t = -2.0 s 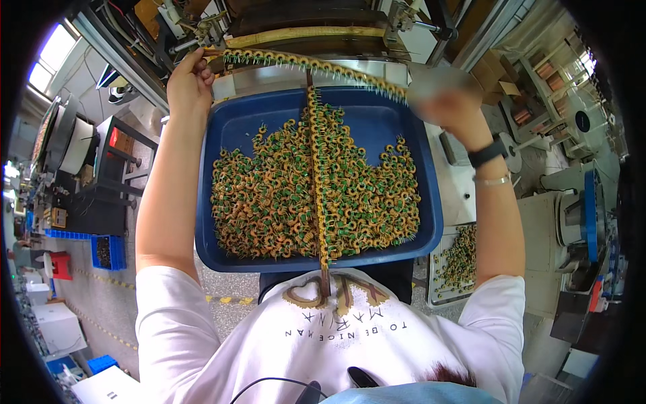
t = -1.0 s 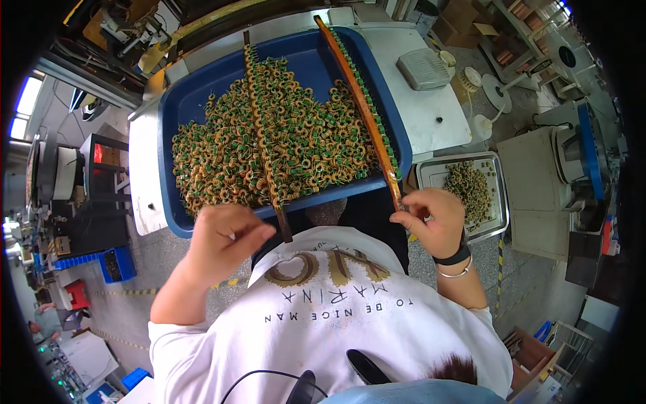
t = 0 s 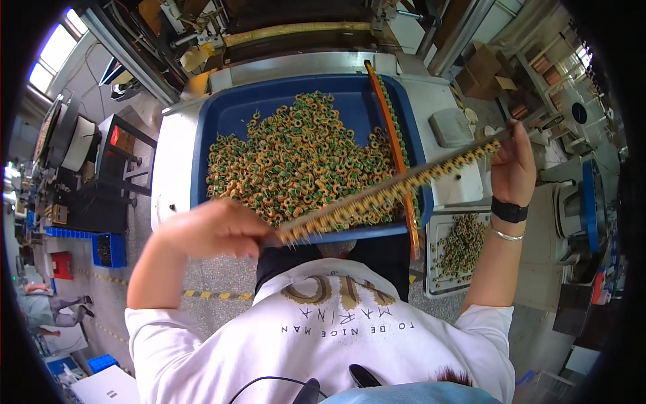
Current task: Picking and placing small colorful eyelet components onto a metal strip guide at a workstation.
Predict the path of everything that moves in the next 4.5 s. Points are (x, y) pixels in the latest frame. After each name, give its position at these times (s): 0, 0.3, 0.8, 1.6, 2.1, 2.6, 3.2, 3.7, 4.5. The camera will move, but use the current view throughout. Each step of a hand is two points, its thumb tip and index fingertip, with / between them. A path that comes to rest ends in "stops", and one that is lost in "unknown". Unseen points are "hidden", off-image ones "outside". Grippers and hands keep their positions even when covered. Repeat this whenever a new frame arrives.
orange metal strip with yellow tape: (396, 149) (396, 149) (396, 149) (396, 149) (396, 149) (396, 149) (396, 149) (393, 186) (439, 256)
dark metal strip lined with ring coils: (394, 188) (317, 60) (301, 41) stops
left hand: (254, 253)/(274, 243) (210, 74)/(217, 70) (203, 54)/(204, 54) (212, 57)/(209, 56) (210, 59)/(205, 57) (220, 70)/(215, 63) (316, 134)/(336, 111) (291, 99)/(309, 56) (340, 271)/(343, 275)
right hand: (527, 132)/(510, 118) (441, 65)/(432, 63) (400, 31)/(395, 32) (402, 32)/(399, 34) (397, 39)/(394, 36) (444, 75)/(438, 70) (431, 239)/(425, 237) (464, 280)/(460, 267) (525, 245)/(518, 226)

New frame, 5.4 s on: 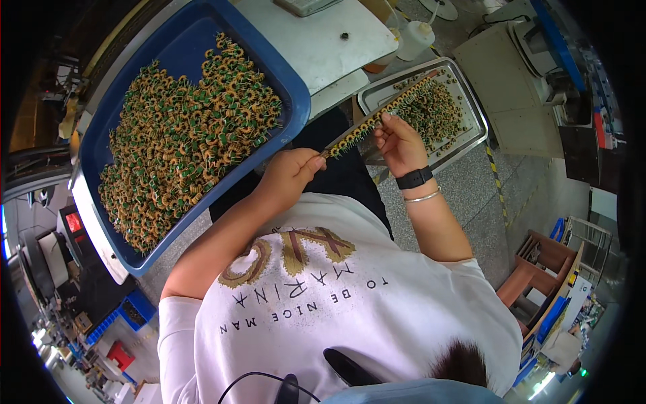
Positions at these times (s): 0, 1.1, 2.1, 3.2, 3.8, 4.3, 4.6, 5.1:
orange metal strip with yellow tape: (378, 116) (391, 124) (400, 112) (405, 107) (378, 136) (196, 103) (158, 150) (159, 136)
left hand: (320, 160)/(321, 168) (327, 160)/(326, 172) (329, 162)/(328, 162) (349, 147)/(346, 156) (324, 170)/(322, 179) (259, 244)/(265, 224) (225, 235)/(232, 221) (181, 227)/(178, 224)
right hand: (388, 114)/(386, 119) (451, 110)/(451, 108) (382, 140)/(382, 148) (372, 137)/(369, 143) (436, 112)/(431, 114) (468, 108)/(451, 106) (416, 15)/(398, 10) (239, 27)/(220, 31)

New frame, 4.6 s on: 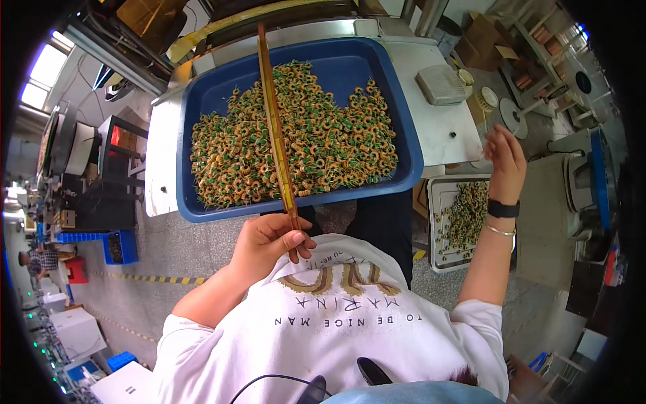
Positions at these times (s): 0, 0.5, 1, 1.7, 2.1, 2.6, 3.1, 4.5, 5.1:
orange metal strip with yellow tape: (276, 133) (288, 124) stops
left hand: (302, 233)/(310, 227) (278, 204)/(272, 201) (249, 86)/(245, 82) (265, 57)/(270, 52) (271, 56)/(274, 47) (270, 62)/(273, 47) (261, 90)/(258, 82) (267, 70)/(269, 54) (272, 76)/(281, 55)
right hand: (503, 138)/(493, 129) (384, 82)/(367, 76) (348, 65)/(347, 59) (281, 54)/(281, 47) (282, 56)/(281, 48) (289, 55)/(290, 48) (335, 70)/(329, 64) (282, 66)/(280, 56) (287, 70)/(286, 60)

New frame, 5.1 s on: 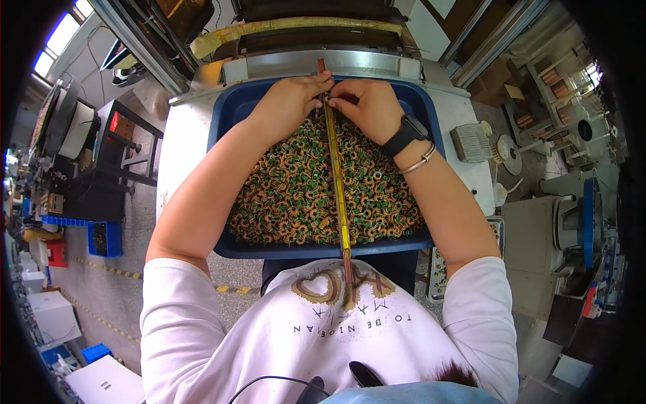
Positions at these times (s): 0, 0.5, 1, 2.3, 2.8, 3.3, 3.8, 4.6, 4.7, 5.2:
left hand: (317, 105)/(330, 84) (293, 120)/(297, 112) (287, 107)/(287, 104) (306, 109)/(319, 104) (305, 124)/(315, 114) (324, 107)/(326, 98) (319, 112)/(335, 92) (289, 127)/(287, 120) (291, 130)/(293, 121) (296, 126)/(296, 116)
right hand: (337, 103)/(336, 92) (381, 113)/(372, 104) (400, 99)/(396, 93) (339, 109)/(348, 107) (336, 118)/(339, 110) (333, 114)/(338, 101) (338, 120)/(341, 113) (378, 114)/(378, 107) (378, 111)/(378, 103) (340, 136)/(345, 129)

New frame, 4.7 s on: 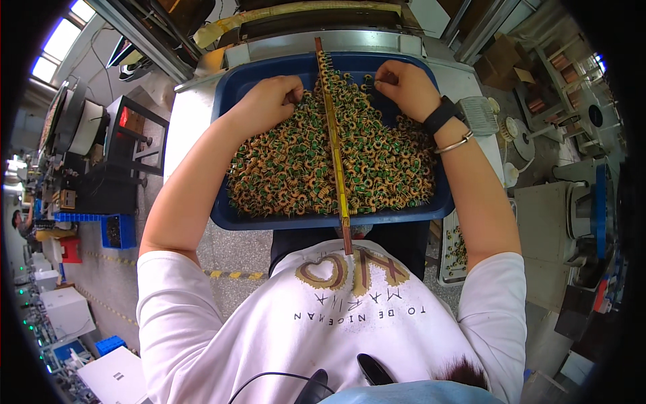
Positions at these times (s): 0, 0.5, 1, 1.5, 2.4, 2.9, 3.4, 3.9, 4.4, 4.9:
left hand: (292, 107)/(293, 98) (297, 103)/(296, 94) (311, 94)/(330, 73) (301, 85)/(309, 69) (297, 117)/(323, 110) (315, 106)/(322, 89) (323, 118)/(335, 94) (276, 113)/(284, 100) (297, 102)/(304, 89) (307, 127)/(322, 118)
right hand: (379, 86)/(378, 78) (339, 109)/(344, 102) (340, 111)/(341, 102) (364, 70)/(365, 63) (341, 118)/(342, 111) (338, 110)/(339, 97) (345, 126)/(346, 118) (386, 74)/(387, 69) (368, 90)/(370, 85) (344, 138)/(347, 130)

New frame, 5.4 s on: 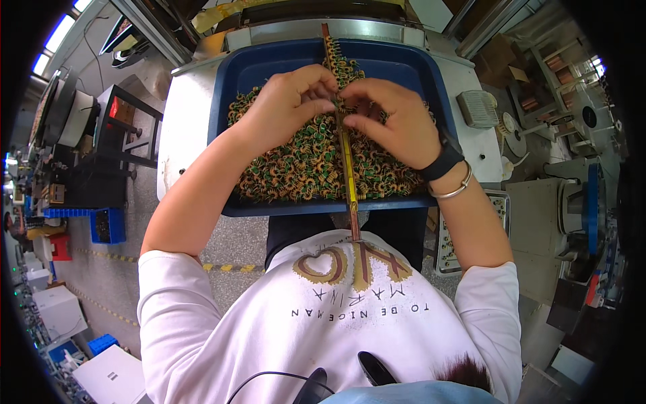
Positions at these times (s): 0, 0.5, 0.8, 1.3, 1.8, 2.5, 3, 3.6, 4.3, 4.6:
left hand: (325, 105)/(333, 89) (328, 110)/(349, 85) (296, 89)/(310, 61) (270, 96)/(272, 84) (323, 139)/(327, 128) (333, 144)/(335, 127) (332, 148)/(349, 114) (286, 81)/(298, 68) (308, 164)/(337, 152) (315, 148)/(332, 133)
right hand: (354, 114)/(352, 96) (356, 131)/(356, 123) (386, 105)/(383, 92) (416, 93)/(415, 88) (354, 144)/(356, 136) (357, 147)/(356, 129) (353, 150)/(356, 140) (404, 101)/(402, 94) (358, 156)/(359, 147) (359, 162)/(363, 144)

